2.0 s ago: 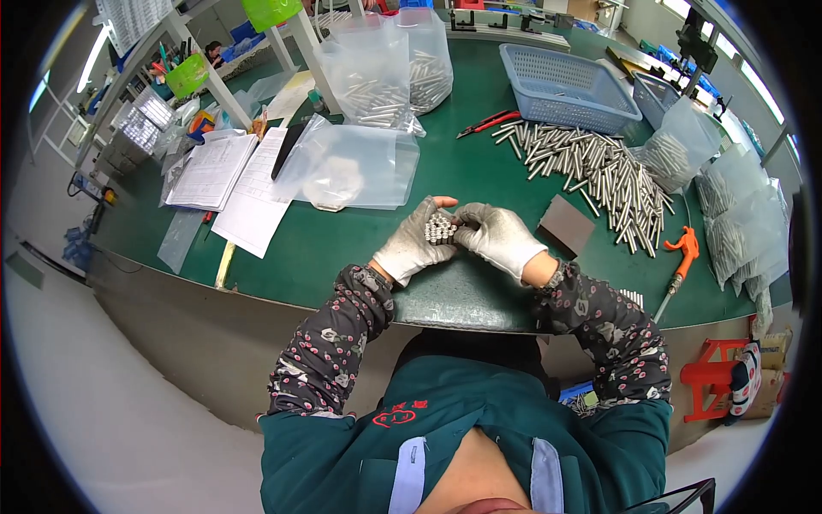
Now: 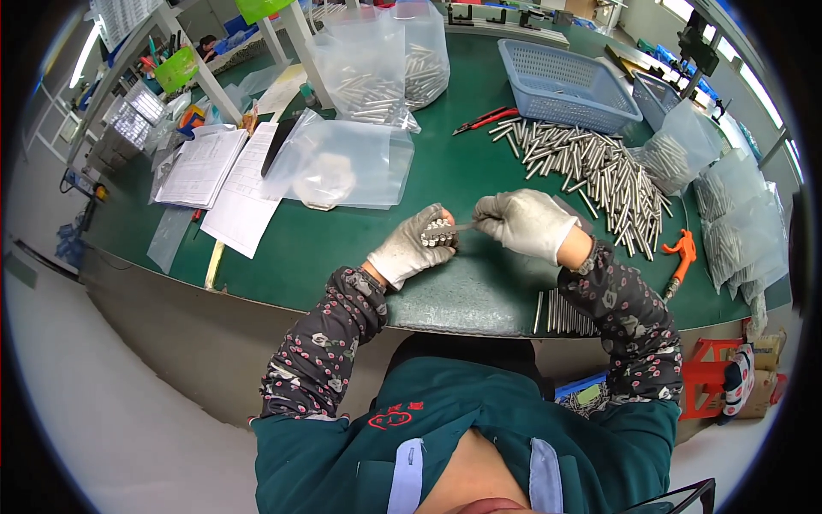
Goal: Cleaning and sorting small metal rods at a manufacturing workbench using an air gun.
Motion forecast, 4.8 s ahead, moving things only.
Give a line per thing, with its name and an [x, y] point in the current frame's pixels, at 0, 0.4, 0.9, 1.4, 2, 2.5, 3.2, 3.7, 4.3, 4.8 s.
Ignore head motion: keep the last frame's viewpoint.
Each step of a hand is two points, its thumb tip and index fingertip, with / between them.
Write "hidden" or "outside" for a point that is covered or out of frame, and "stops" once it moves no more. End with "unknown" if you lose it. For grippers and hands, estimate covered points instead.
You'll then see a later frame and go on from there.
thin metal file with red handle: [473, 225] [495, 205] [485, 215] [470, 224] [473, 226] [505, 198] [467, 212] [486, 188] [485, 186] [486, 196]
left hand: [454, 256]/[452, 228] [455, 257]/[453, 233] [455, 258]/[452, 232] [448, 254]/[446, 233] [445, 258]/[448, 232] [454, 260]/[453, 235] [451, 259]/[451, 228] [453, 258]/[450, 218] [450, 260]/[451, 190] [451, 261]/[443, 183]
right hand: [477, 225]/[478, 220] [492, 201]/[498, 200] [479, 214]/[489, 207] [472, 223]/[476, 209] [470, 233]/[485, 214] [502, 194]/[511, 195] [462, 212]/[468, 199] [479, 185]/[492, 182] [480, 185]/[496, 180] [480, 197]/[498, 184]

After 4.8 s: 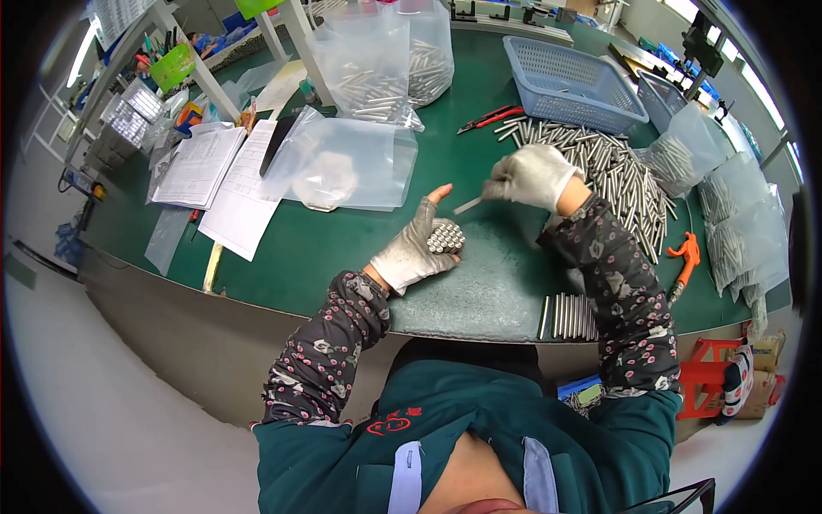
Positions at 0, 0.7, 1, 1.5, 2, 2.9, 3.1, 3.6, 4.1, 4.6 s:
thin metal file with red handle: [491, 195] [467, 217] [474, 220] [487, 235] [507, 232] [481, 236] [519, 204] [474, 220] [503, 197] [488, 201]
right hand: [485, 197]/[503, 184] [470, 213]/[485, 205] [472, 215]/[489, 213] [492, 241]/[493, 230] [513, 236]/[512, 229] [491, 239]/[490, 234] [523, 204]/[520, 200] [474, 222]/[480, 212] [498, 200]/[512, 189] [480, 204]/[493, 193]

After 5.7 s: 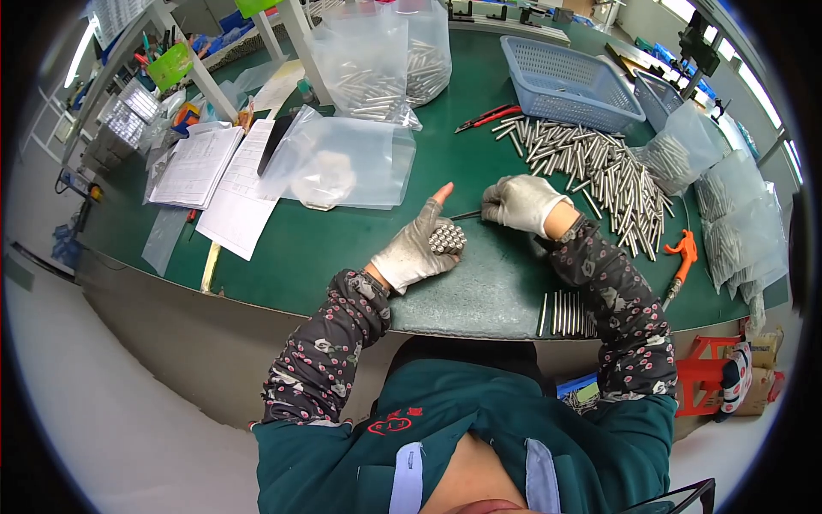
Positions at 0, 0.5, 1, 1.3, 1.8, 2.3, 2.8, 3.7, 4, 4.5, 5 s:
thin metal file with red handle: [491, 211] [500, 200] [500, 200] [500, 200] [493, 206] [471, 221] [482, 194] [474, 216] [473, 227] [494, 196] [485, 208]
left hand: [453, 264]/[448, 184] [460, 262]/[439, 181] [456, 255]/[426, 170] [464, 258]/[457, 200] [457, 265]/[461, 236] [459, 262]/[458, 227] [455, 269]/[460, 227] [457, 274]/[465, 231] [458, 268]/[459, 236] [456, 267]/[454, 235] [454, 270]/[457, 242]
right hand: [485, 216]/[490, 205] [445, 239]/[444, 229] [446, 226]/[442, 214] [453, 224]/[458, 214] [499, 209]/[496, 193] [471, 224]/[479, 216] [481, 194]/[484, 187] [474, 213]/[477, 207] [473, 226]/[477, 216] [495, 197]/[501, 189] [482, 209]/[490, 200]

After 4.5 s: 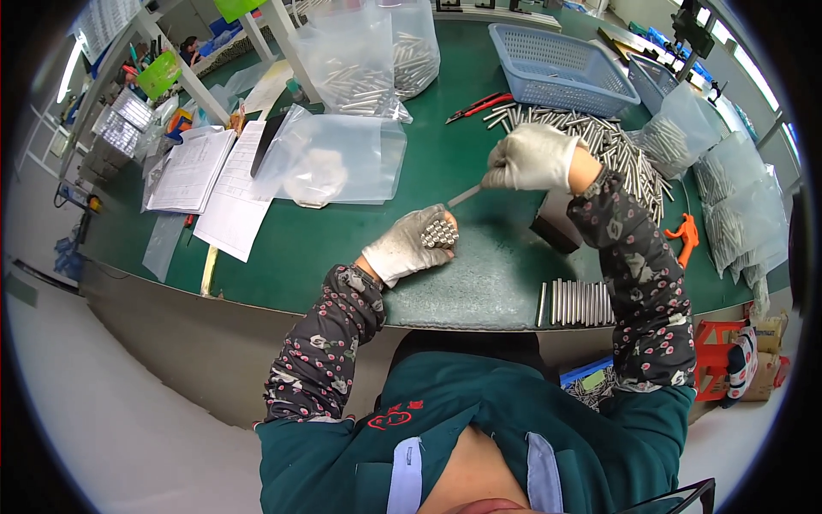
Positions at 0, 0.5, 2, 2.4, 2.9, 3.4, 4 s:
bundle of small metal rods: [439, 234] [436, 235] [470, 228] [468, 227] [462, 223] [471, 225] [469, 223]
thin metal file with red handle: [485, 185] [476, 198] stops
brown sanding block: [559, 221] [559, 221] [559, 221] [559, 221] [504, 229] [509, 201] [500, 198]
left hand: [450, 259]/[448, 226] [448, 261]/[450, 233] [487, 257]/[488, 217] [483, 251]/[470, 172] [477, 249]/[460, 169] [490, 250]/[463, 168] [492, 246]/[458, 169]
right hand: [486, 186]/[493, 178] [473, 199]/[481, 189] [486, 237]/[495, 222] [531, 223]/[541, 192] [505, 263]/[498, 211] [503, 227]/[500, 191] [499, 218]/[497, 193]

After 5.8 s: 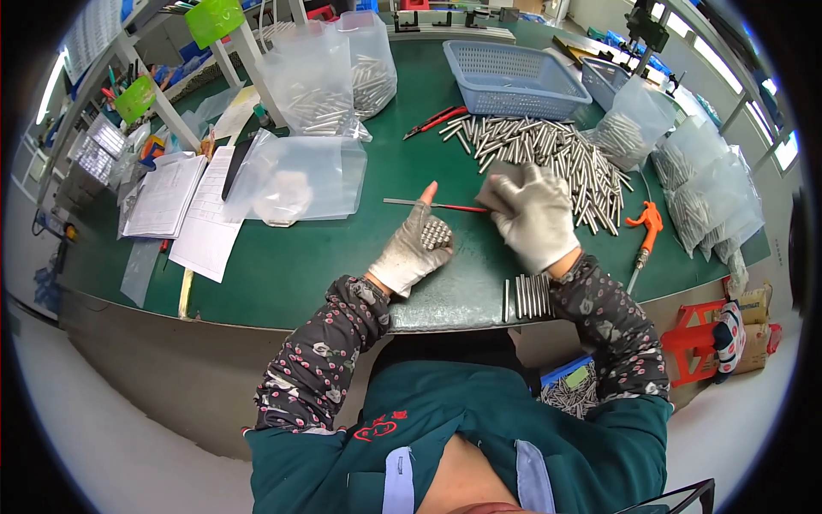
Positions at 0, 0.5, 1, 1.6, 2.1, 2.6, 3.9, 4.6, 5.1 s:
bundle of small metal rods: [435, 234] [433, 231] [433, 232] [451, 251] [451, 254] [454, 258] [430, 231] stops
brown sanding block: [503, 190] [522, 206] [530, 213] [530, 213] [530, 213] [530, 213] [532, 208] [501, 162] [461, 183]
left hand: [452, 257]/[430, 184] [447, 255]/[429, 180] [450, 254]/[425, 180] [463, 262]/[456, 184] [466, 264]/[458, 189] [467, 264]/[466, 193] [448, 252]/[443, 225] stops
right hand: [497, 207]/[497, 176] [517, 225]/[525, 193] [436, 241]/[443, 221] [461, 206]/[425, 219] [453, 204]/[425, 214] [453, 205]/[424, 209] [509, 216]/[522, 185] [484, 189]/[483, 156] [454, 218]/[444, 187]

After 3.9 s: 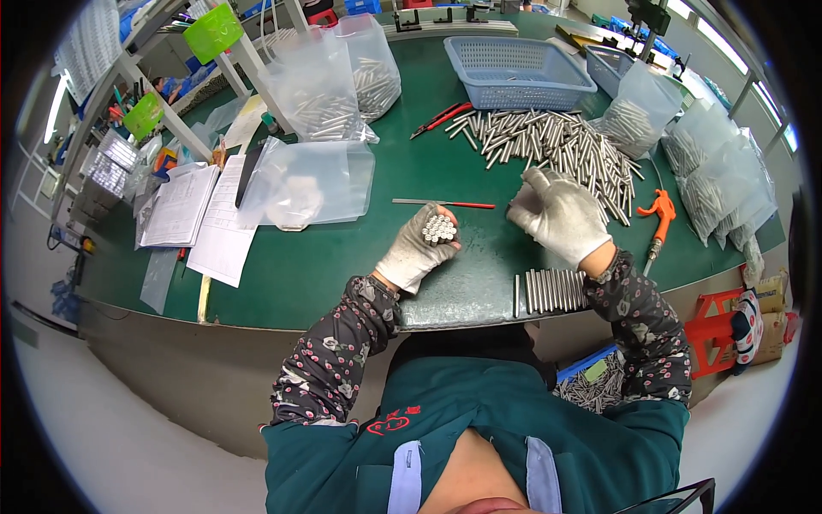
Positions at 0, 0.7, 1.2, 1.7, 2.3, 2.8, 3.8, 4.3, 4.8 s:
brown sanding block: [538, 203] [504, 159] [464, 182] [441, 212] [505, 170] [518, 203] [519, 200] [469, 205] [453, 218]
left hand: [459, 250]/[452, 224] [458, 252]/[458, 215] [457, 251]/[453, 217] [459, 251]/[453, 218] [458, 255]/[456, 215] [455, 254]/[450, 226] [452, 249]/[442, 217] [451, 248]/[436, 207] [451, 246]/[432, 194]
right hand: [517, 212]/[529, 180] [489, 186]/[487, 153] [461, 216]/[450, 186] [451, 238]/[432, 205] [491, 203]/[489, 163] [495, 227]/[500, 195] [505, 217]/[522, 185] [471, 229]/[462, 204] [455, 235]/[453, 223]

